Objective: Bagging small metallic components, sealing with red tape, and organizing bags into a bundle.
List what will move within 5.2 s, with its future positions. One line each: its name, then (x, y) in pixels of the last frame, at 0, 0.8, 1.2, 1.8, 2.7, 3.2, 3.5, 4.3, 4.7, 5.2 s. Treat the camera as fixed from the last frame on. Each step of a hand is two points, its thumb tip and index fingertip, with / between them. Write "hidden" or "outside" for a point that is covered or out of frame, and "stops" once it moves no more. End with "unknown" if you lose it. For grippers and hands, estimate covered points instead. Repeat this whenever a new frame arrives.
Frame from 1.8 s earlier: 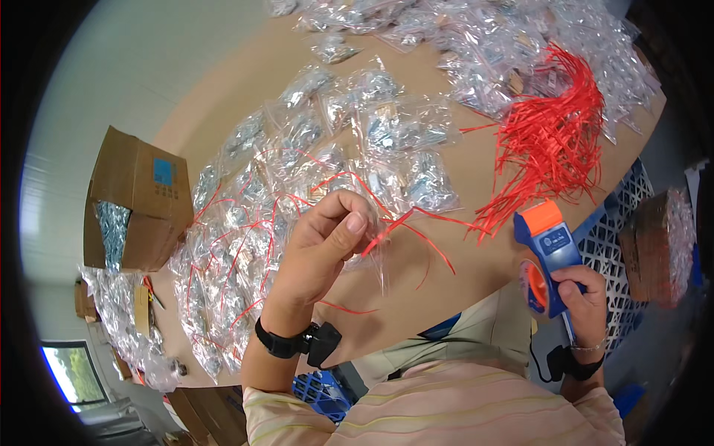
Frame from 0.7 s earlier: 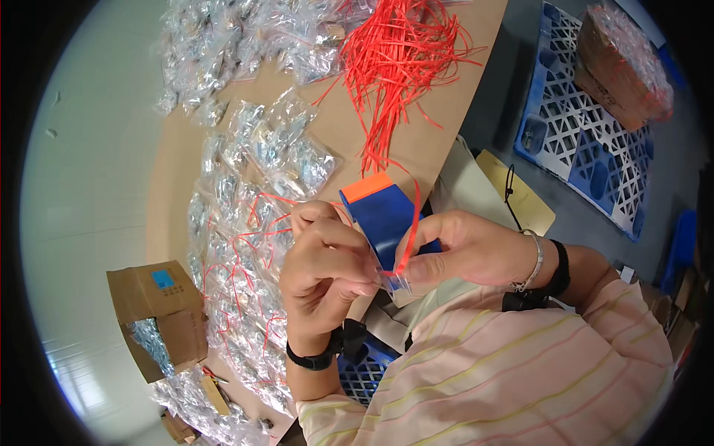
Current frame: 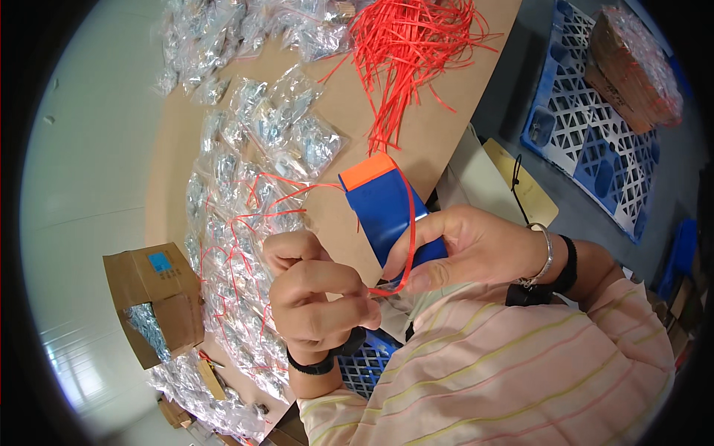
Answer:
blue and orange tape dispenser: (388, 209) (382, 231) (381, 242) (388, 253) (434, 252) (457, 254) (468, 255) (446, 235) (443, 229) (441, 212)
red ribbon strip: (412, 217) (454, 219) (467, 227) (492, 248) (385, 186) (290, 236) stops
piece of clear tape: (387, 290) (399, 309) (405, 322) (428, 343) (341, 231) hidden hidden hidden hidden hidden
piece of clear tape: hidden hidden hidden hidden hidden hidden (390, 253) (362, 261) (291, 271) hidden
left hand: (387, 306)/(377, 312) (388, 326)/(392, 346) (409, 345)/(410, 367) (426, 353)/(434, 364) (298, 249)/(317, 242) (323, 248)/(388, 248) (326, 236)/(392, 250) (352, 277)/(343, 277) (269, 269)/(267, 271) (159, 202)/(171, 208)
right hand: (410, 292)/(384, 280) (415, 307)/(390, 302) (414, 304)/(403, 313) (416, 306)/(430, 324) (468, 278)/(448, 268) (511, 281)/(500, 271) (515, 283)/(512, 275) (482, 264)/(468, 262) (464, 230)/(458, 226) (475, 210)/(474, 207)

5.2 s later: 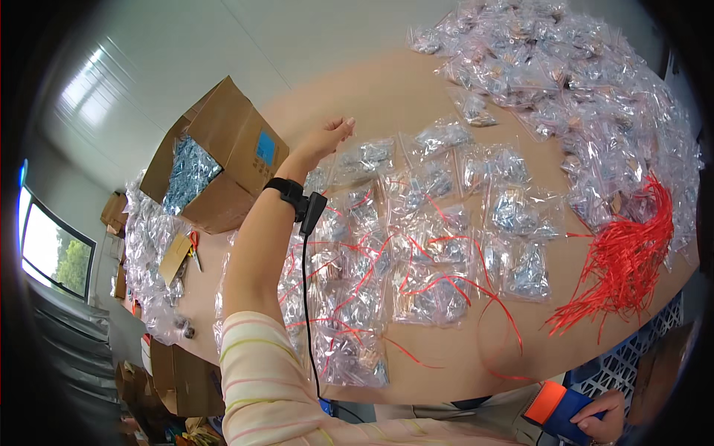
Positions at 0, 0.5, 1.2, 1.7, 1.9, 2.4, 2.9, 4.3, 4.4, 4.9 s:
blue and orange tape dispenser: (561, 410) (559, 423) outside (582, 440) (580, 444) (600, 422) (659, 345) (626, 374) stops
red ribbon strip: (508, 377) (508, 377) (508, 377) (508, 377) (508, 377) (570, 392) (566, 357) (494, 308) (424, 222) (381, 174)
piece of clear tape: hidden hidden (469, 350) (487, 337) (500, 341) (529, 371) (508, 394) hidden hidden hidden
left hand: (352, 120)/(351, 138) (348, 123)/(350, 134) (472, 330)/(466, 331) (484, 330)/(483, 320) (492, 344)/(495, 334) (521, 374)/(524, 369) (497, 389)/(504, 384) (440, 273)/(435, 273) (367, 189)/(370, 201) (362, 152)/(354, 146)
right hand: (580, 426)/(576, 422) (587, 437)/(575, 434) outside outside outside (617, 438)/(613, 430) unknown

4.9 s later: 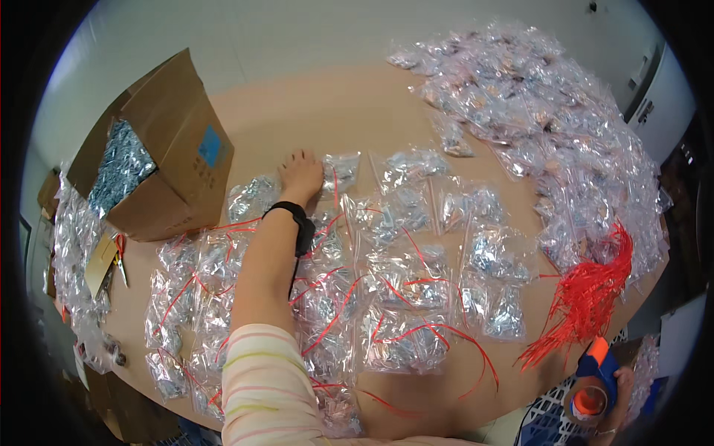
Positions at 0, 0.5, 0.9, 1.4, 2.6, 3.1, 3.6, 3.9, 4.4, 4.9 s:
blue and orange tape dispenser: (592, 382) (592, 394) (588, 409) (580, 413) (560, 444) (563, 438) (567, 403) (567, 398) (585, 389) (577, 396)
red ribbon strip: (336, 190) (318, 184) hidden hidden hidden hidden hidden hidden (316, 173) (316, 173)
red ribbon strip: hidden hidden hidden (521, 355) (524, 392) (524, 392) (524, 392) (516, 371) (338, 222) (290, 173)
left hand: (317, 162)/(308, 155) (314, 161)/(303, 144) (495, 327)/(488, 320) (486, 385)/(482, 377) (536, 443)/(537, 441) (536, 426)/(536, 422) outside (481, 401)/(475, 395) (287, 216)/(285, 225) (260, 180)/(248, 167)
right hand: (619, 376)/(612, 374) (619, 394)/(608, 396) (612, 413)/(602, 413) (602, 417)/(594, 412) (587, 445)/(586, 430) outside/(583, 437) (566, 413)/(573, 401) (576, 403)/(580, 393) (596, 392)/(596, 384) (590, 399)/(591, 392)

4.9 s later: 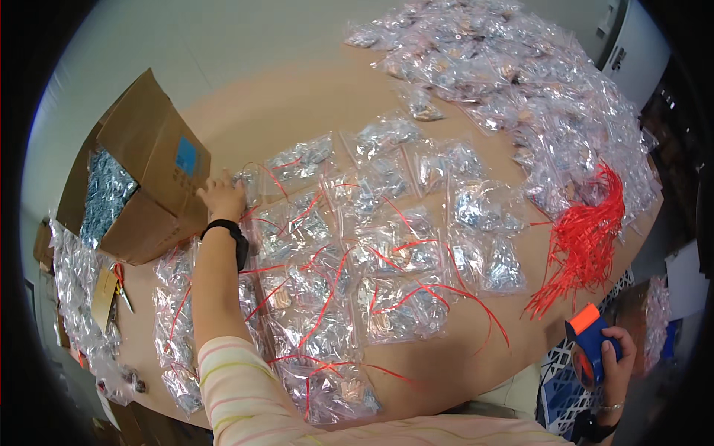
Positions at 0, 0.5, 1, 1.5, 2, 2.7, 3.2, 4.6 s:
blue and orange tape dispenser: (591, 343) (588, 349) (592, 356) (578, 382) (594, 338) (598, 335) (600, 346) (596, 346)
red ribbon strip: (266, 171) (296, 186) stops
red ribbon strip: hidden hidden (529, 312) (539, 323) (519, 319) (494, 237) (503, 248) (503, 248)
left hand: (238, 183)/(225, 173) (426, 259)/(423, 239) (503, 348)/(498, 340) (538, 370)/(534, 368) (520, 355)/(511, 357) (465, 244)/(457, 234) (513, 304)/(515, 292) (538, 348)/(531, 348)
right hand: (605, 344)/(606, 337) (604, 361)/(602, 346) (609, 366)/(603, 354) (591, 393)/(593, 381) (604, 341)/(606, 330) (606, 343)/(606, 333) (608, 356)/(609, 346) (602, 350)/(603, 341)

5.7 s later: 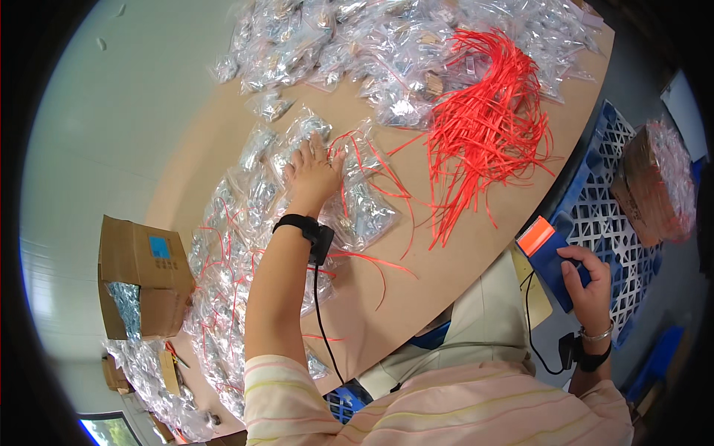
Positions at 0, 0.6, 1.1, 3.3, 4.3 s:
blue and orange tape dispenser: (551, 259) (562, 265) (567, 262) (521, 266) (548, 264)
red ribbon strip: (377, 156) (389, 162) (373, 119) (367, 122) (367, 122)
red ribbon strip: hidden hidden hidden (315, 254) (308, 185)
clear bag of metal parts: (348, 156) (354, 153) (378, 145) stops
left hand: (337, 153)/(316, 145) (351, 133)/(355, 125) (338, 101)/(343, 110) (264, 260)/(269, 265) (320, 152)/(309, 142)
right hand: (568, 265)/(566, 255) (578, 272)/(577, 262) (584, 269)/(582, 259) (541, 270)/(538, 258) (567, 277)/(563, 265)

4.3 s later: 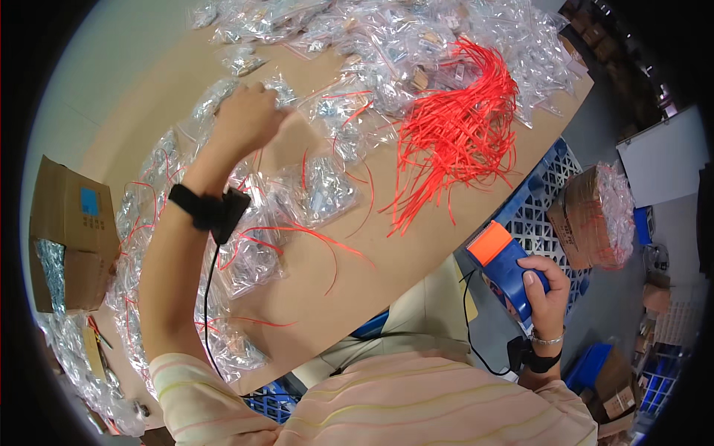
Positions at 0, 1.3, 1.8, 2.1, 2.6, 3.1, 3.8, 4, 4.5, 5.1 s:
blue and orange tape dispenser: (504, 265) (482, 307) (496, 278) (503, 273) (511, 262) (503, 255) (518, 278) (521, 283) (522, 280) (466, 329)
red ribbon strip: (261, 154) (259, 129) stops
red ribbon strip: hidden (399, 246) (395, 215) (392, 213) (223, 93) (232, 131) (240, 79) stops
red ribbon strip: hidden hidden hidden hidden hidden hidden (393, 165) (391, 176) (392, 206) (386, 247)
left hand: (283, 121)/(272, 108) (443, 349)/(442, 350) (380, 250)/(374, 252) (373, 234)/(364, 239) (193, 88)/(191, 95) (201, 110)/(186, 103) (387, 203)/(370, 200) (381, 217)/(363, 219) (364, 281)/(353, 278) (419, 331)/(420, 332)
right hand: (522, 278)/(519, 267) (504, 315)/(501, 304) (510, 284)/(508, 272) (521, 280)/(519, 269) (532, 265)/(529, 258) (526, 266)/(523, 256) (539, 289)/(534, 278) (541, 291)/(536, 282) (539, 290)/(536, 280) (500, 333)/(493, 329)

